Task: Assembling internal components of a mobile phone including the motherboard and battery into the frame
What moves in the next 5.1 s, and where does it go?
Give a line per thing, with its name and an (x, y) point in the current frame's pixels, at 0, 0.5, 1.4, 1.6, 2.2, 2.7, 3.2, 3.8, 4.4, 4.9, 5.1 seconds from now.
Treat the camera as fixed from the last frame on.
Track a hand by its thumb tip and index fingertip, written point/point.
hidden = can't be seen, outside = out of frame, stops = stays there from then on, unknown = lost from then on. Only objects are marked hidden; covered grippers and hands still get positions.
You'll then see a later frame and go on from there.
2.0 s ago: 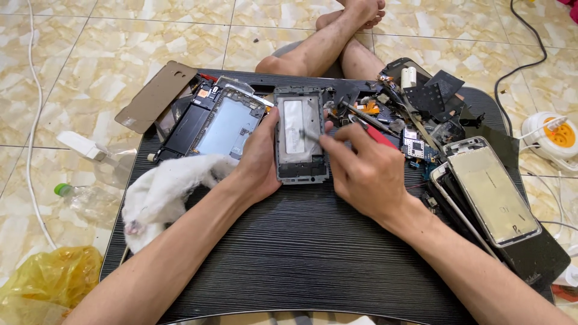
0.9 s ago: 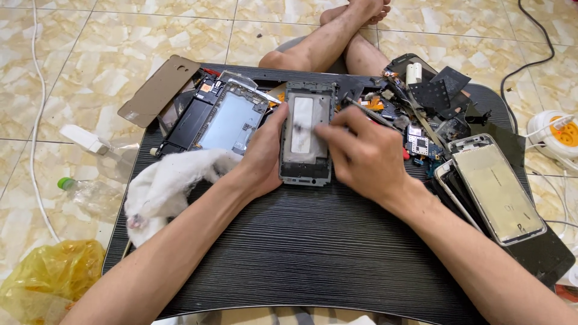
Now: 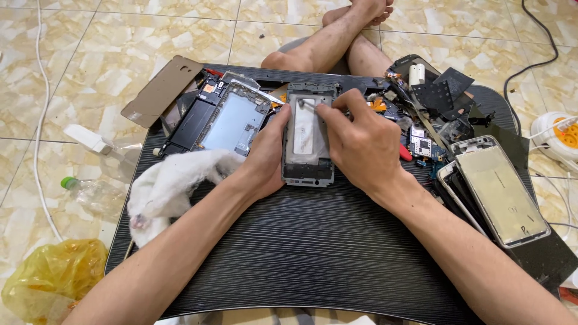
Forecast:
metal tweezers with small swab: (312, 107) (321, 109) (323, 107) (313, 134) (324, 126) (316, 126) (311, 129) (322, 114) (312, 121) (314, 134) (321, 113)
right hand: (330, 111)/(318, 112) (340, 112)/(327, 110) (341, 113)/(329, 110) (333, 137)/(318, 138) (348, 128)/(331, 128) (343, 127)/(323, 130) (334, 128)/(317, 133) (343, 119)/(329, 119) (333, 126)/(319, 125) (332, 137)/(319, 136) (342, 119)/(326, 117)

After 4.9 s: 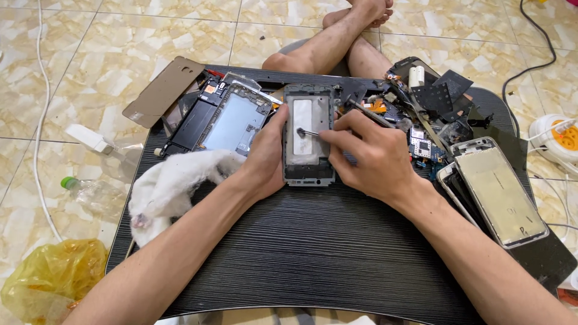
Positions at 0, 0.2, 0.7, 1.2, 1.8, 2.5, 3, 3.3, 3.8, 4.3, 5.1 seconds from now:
metal tweezers with small swab: (315, 135) (322, 115) (313, 138) (352, 106) (354, 105) (354, 105) (346, 114) (344, 111) (319, 121) (316, 143) (324, 126)
left hand: (287, 102)/(311, 108) (289, 103)/(311, 107) (290, 101)/(316, 107) (327, 135)/(323, 109) (283, 95)/(324, 104) (291, 95)/(324, 99) (274, 86)/(323, 101) (275, 86)/(326, 99) (277, 94)/(324, 106) (275, 93)/(324, 103) (276, 90)/(327, 102)
right hand: (333, 138)/(320, 137) (343, 121)/(327, 119) (333, 139)/(319, 141) (369, 111)/(357, 106) (368, 108)/(358, 102) (369, 107)/(359, 102) (359, 117)/(350, 111) (359, 117)/(347, 113) (341, 125)/(325, 123) (336, 141)/(322, 145) (348, 131)/(331, 133)

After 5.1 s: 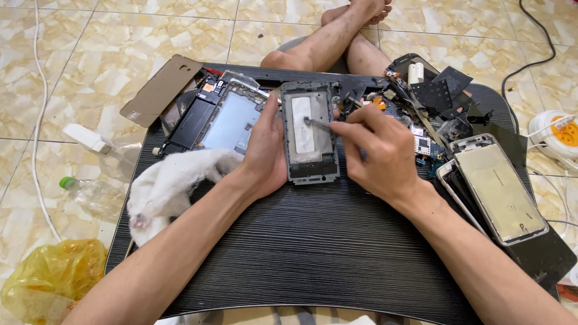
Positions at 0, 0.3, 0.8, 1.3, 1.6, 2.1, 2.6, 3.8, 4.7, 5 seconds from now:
metal tweezers with small swab: (323, 125) (344, 108) (347, 112) (349, 110) (346, 109) (338, 108) (336, 110) (338, 107) (333, 108) (332, 114)
left hand: (274, 88)/(326, 100) (280, 91)/(326, 98) (278, 87)/(321, 96) (275, 87)/(319, 93) (278, 86)/(330, 99) (290, 85)/(335, 103) (288, 86)/(332, 101) (295, 88)/(336, 102) (294, 86)/(330, 99) (279, 83)/(326, 99)
right hand: (347, 129)/(330, 131) (363, 113)/(347, 112) (361, 116)/(352, 113) (362, 116)/(355, 108) (358, 114)/(350, 106) (352, 114)/(345, 109) (350, 115)/(343, 114) (353, 114)/(345, 109) (352, 118)/(339, 110) (350, 120)/(337, 114)

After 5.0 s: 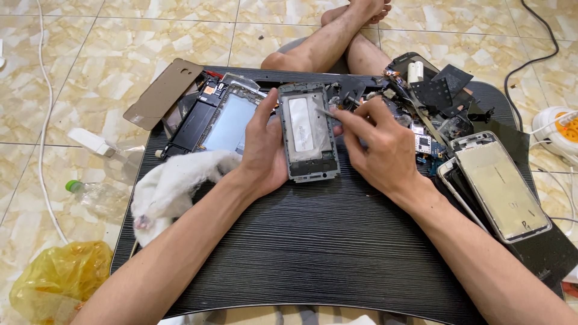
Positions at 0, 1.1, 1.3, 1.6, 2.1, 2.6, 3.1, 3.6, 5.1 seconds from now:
phone chassis with motherboard and battery: (309, 133) (340, 144) (358, 147) (353, 159) (348, 147) (335, 154) (329, 185) (325, 209) (311, 155)
left hand: (276, 84)/(324, 99) (305, 92)/(367, 109) (327, 95)/(391, 113) (331, 115)/(379, 128) (321, 100)/(375, 111) (304, 114)/(355, 114) (307, 140)/(366, 151) (308, 172)/(362, 186) (306, 131)/(316, 130)
right hand: (348, 119)/(336, 113) (361, 106)/(363, 110) (368, 134)/(372, 132) (366, 140)/(361, 132) (373, 130)/(378, 124) (370, 158)/(360, 131) (299, 115)/(269, 130) (288, 115)/(256, 150) (322, 128)/(328, 102)

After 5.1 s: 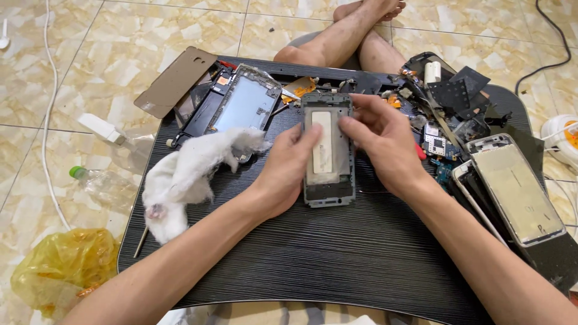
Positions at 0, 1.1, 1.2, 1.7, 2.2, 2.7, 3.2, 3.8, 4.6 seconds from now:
phone chassis with motherboard and battery: (327, 150) (324, 129) (324, 129) (330, 133) (329, 136) (330, 146) (320, 158) (325, 166) (324, 172)
light blue phone back cover: (245, 106) (245, 106) (245, 106) (245, 106) (245, 106) (245, 106) (245, 106) (245, 106) (260, 102)
left hand: (325, 125)/(332, 125) (338, 121)/(335, 109) (336, 122)/(331, 111) (352, 143)/(327, 104) (355, 143)/(324, 113) (345, 164)/(296, 111) (345, 181)/(297, 122) (350, 187)/(308, 122) (276, 125)/(237, 89)
right hand: (340, 123)/(346, 96) (375, 106)/(369, 97) (374, 106)/(366, 97) (356, 119)/(368, 94) (357, 116)/(366, 97) (342, 136)/(357, 108) (347, 129)/(342, 115) (355, 131)/(347, 111) (348, 132)/(343, 117)

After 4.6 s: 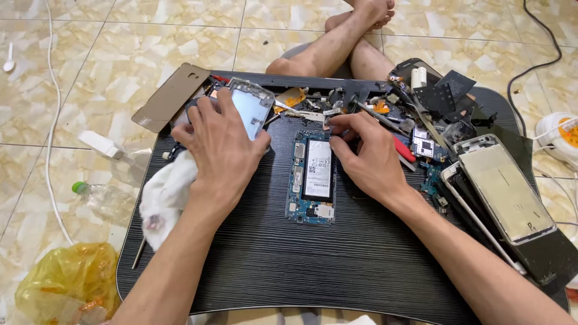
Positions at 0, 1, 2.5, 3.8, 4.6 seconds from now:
light blue phone back cover: (246, 113) (349, 103) (316, 177) (245, 96) (223, 111)
left hand: (266, 134)/(227, 101) (254, 129)/(265, 137) (310, 141)/(286, 121) (274, 128)/(226, 75) (246, 136)/(212, 96)
right hand: (335, 138)/(329, 124) (376, 112)/(374, 125) (324, 210)/(312, 205) (328, 176)/(318, 171) (331, 171)/(319, 172)

